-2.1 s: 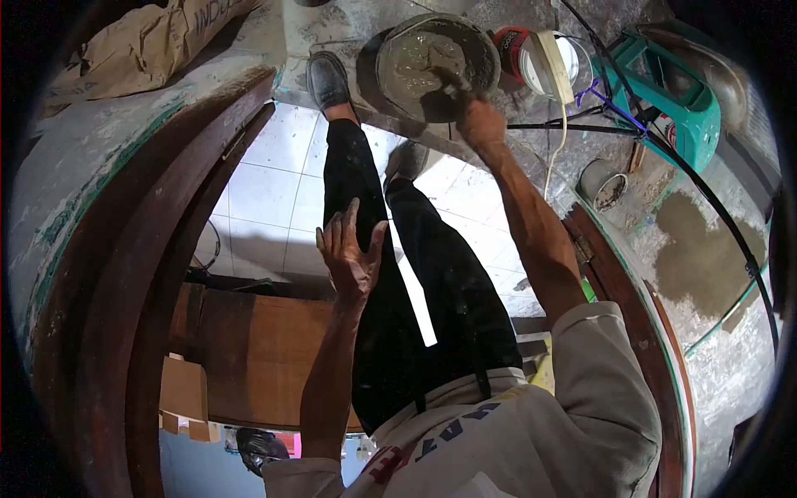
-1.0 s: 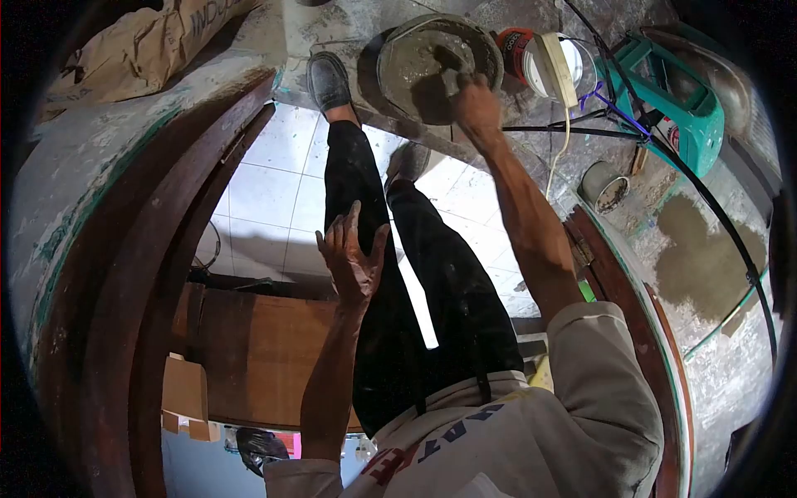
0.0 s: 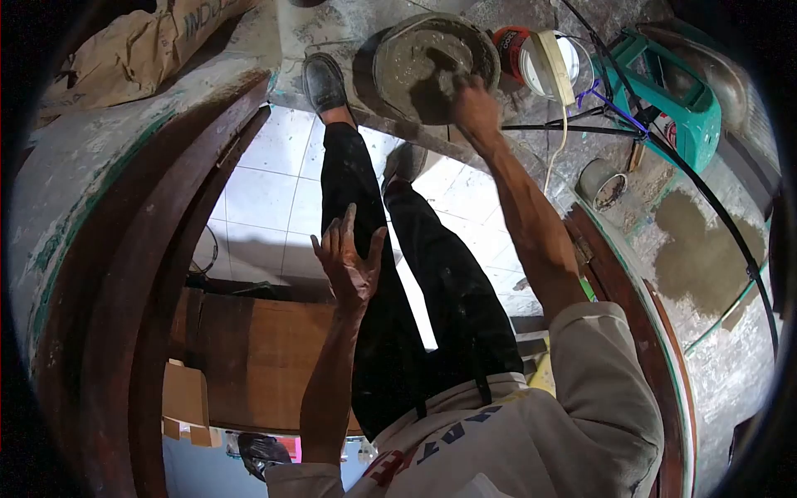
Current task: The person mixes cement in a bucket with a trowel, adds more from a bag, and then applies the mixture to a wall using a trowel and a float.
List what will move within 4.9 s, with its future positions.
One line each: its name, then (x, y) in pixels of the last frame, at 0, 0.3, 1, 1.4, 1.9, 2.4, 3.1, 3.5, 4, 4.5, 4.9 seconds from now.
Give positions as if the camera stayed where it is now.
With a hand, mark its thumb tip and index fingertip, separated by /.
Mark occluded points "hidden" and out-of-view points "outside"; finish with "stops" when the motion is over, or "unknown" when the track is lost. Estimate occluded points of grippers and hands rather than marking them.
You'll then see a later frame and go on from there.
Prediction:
wooden-handled trowel: (451, 80) (459, 86) (436, 96) (455, 77) (429, 99) (446, 78) (435, 87) (457, 80) (443, 72) (436, 100) (453, 72)
right hand: (455, 102)/(453, 89) (475, 112)/(464, 94) (436, 126)/(440, 108) (459, 94)/(458, 81) (440, 112)/(436, 101) (457, 99)/(453, 85) (447, 105)/(444, 95) (459, 102)/(457, 91) (459, 93)/(449, 79) (436, 112)/(443, 110) (457, 103)/(458, 79)

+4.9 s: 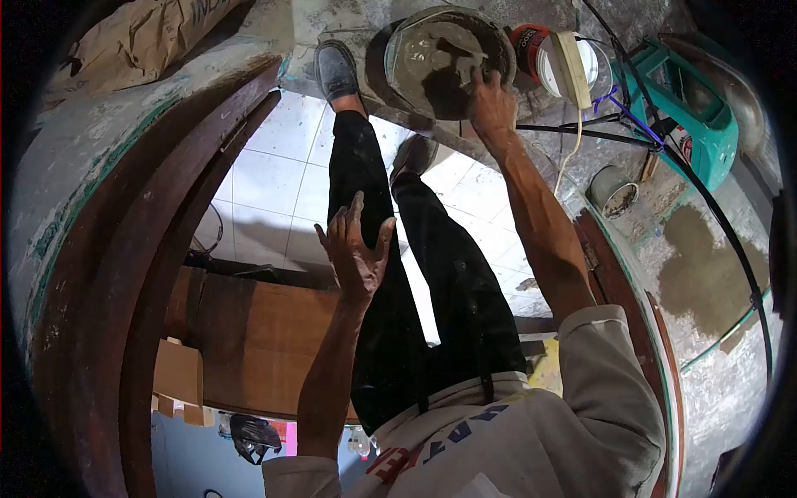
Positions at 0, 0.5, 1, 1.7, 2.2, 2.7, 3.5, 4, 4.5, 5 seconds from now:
wooden-handled trowel: (468, 67) (447, 89) (457, 83) (456, 66) (466, 51) (445, 52) (444, 105) (465, 61) (451, 113) (475, 61)
right hand: (470, 98)/(473, 74) (463, 110)/(464, 86) (464, 104)/(462, 79) (470, 101)/(462, 77) (467, 84)/(470, 62) (466, 75)/(457, 66) (445, 122)/(457, 110) (465, 97)/(467, 66) (464, 139)/(463, 122) (479, 77)/(483, 65)

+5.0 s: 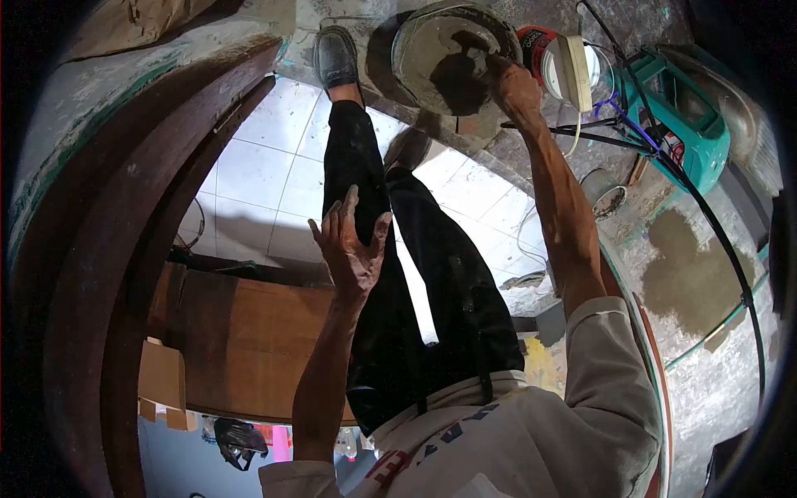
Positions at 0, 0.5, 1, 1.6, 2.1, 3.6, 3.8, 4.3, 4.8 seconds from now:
wooden-handled trowel: (483, 57) (457, 97) (476, 47) (467, 51) (474, 56) (475, 92) (475, 64) (465, 48) (484, 56)
right hand: (486, 73)/(490, 62) (477, 121)/(471, 100) (484, 66)/(481, 50) (474, 82)/(469, 59) (488, 87)/(478, 60) (494, 110)/(483, 84) (482, 86)/(473, 71) (476, 78)/(467, 57) (490, 89)/(485, 63)

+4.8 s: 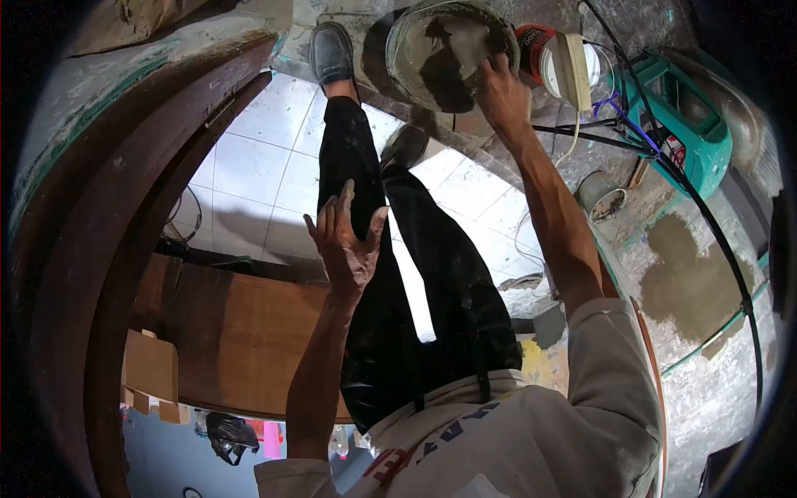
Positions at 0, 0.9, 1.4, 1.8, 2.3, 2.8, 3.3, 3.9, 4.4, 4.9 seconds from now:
wooden-handled trowel: (479, 52) (454, 54) (482, 54) (440, 77) (471, 48) (469, 88) (456, 85) (482, 57) (468, 68) (463, 96)
right hand: (486, 85)/(481, 59) (472, 74)/(457, 52) (497, 86)/(483, 57) (461, 107)/(448, 88) (491, 71)/(478, 56) (480, 117)/(477, 95) (463, 111)/(462, 93) (481, 86)/(482, 66) (469, 97)/(471, 81) (489, 159)/(492, 151)

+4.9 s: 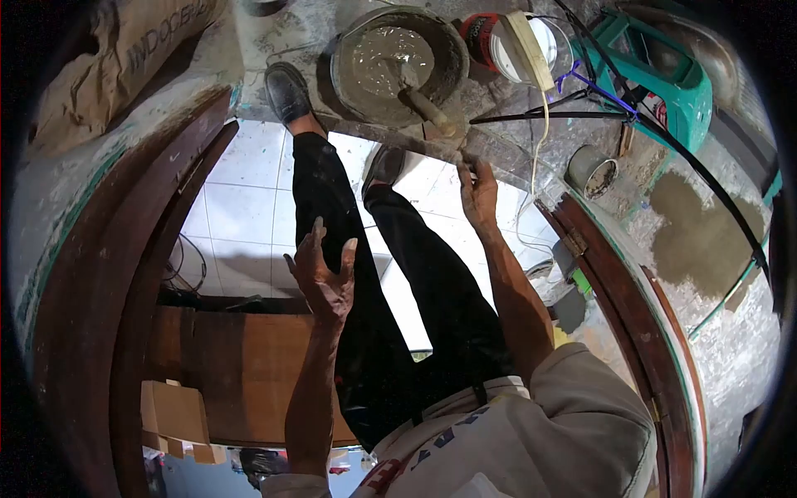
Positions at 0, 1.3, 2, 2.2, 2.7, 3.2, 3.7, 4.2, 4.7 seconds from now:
cement bucket with wire handle: (398, 66) (429, 81) (465, 246) (493, 318) (613, 331) (681, 328) (670, 331) (691, 302) (723, 278)
flat steel plastering float: hidden (447, 204) (425, 329) (436, 342) (527, 331) (573, 333) (566, 325) (607, 283) (630, 273)
left hand: (354, 245)/(320, 225) (448, 91)/(426, 96) (498, 291)/(471, 296) (524, 365)/(496, 362) (631, 363)/(615, 363) (708, 355)/(713, 338) (707, 346)/(693, 343) (710, 331)/(698, 327) (748, 298)/(737, 289)
right hand: (457, 164)/(460, 154) (453, 225)/(448, 226) (425, 349)/(421, 346) (431, 358)/(430, 356) (519, 345)/(522, 346) (560, 343)/(561, 343) (555, 337)/(555, 336) (606, 287)/(609, 277) (641, 240)/(640, 239)

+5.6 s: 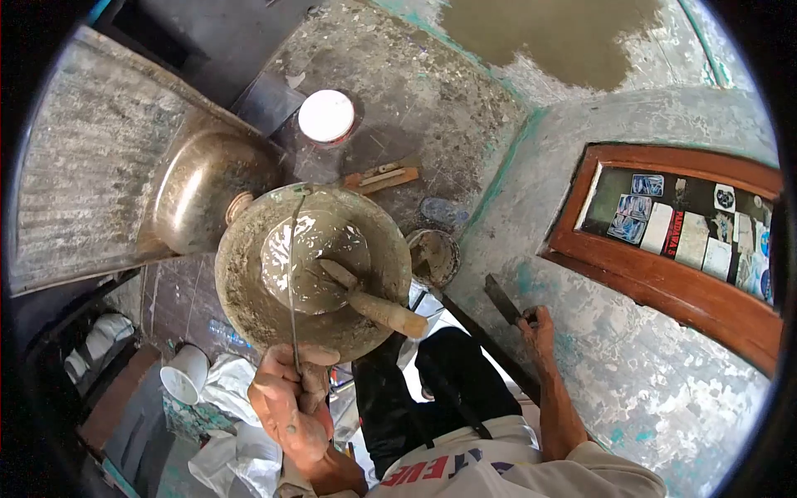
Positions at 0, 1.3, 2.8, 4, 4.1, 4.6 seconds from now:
cement bucket with wire handle: (314, 271) (388, 65) (488, 134) stops
flat steel plastering float: (504, 303) (518, 179) (421, 158) (471, 106) (471, 82) (448, 157)
left hand: (242, 384)/(308, 347) outside/(442, 17) (506, 108)/(497, 107) (443, 5)/(424, 12) (438, 12)/(415, 19) (415, 26)/(415, 27)
right hand: (521, 319)/(527, 318) (534, 198)/(539, 195) (425, 161)/(419, 172) (475, 109)/(468, 117) (477, 89)/(473, 96) (453, 162)/(453, 168)

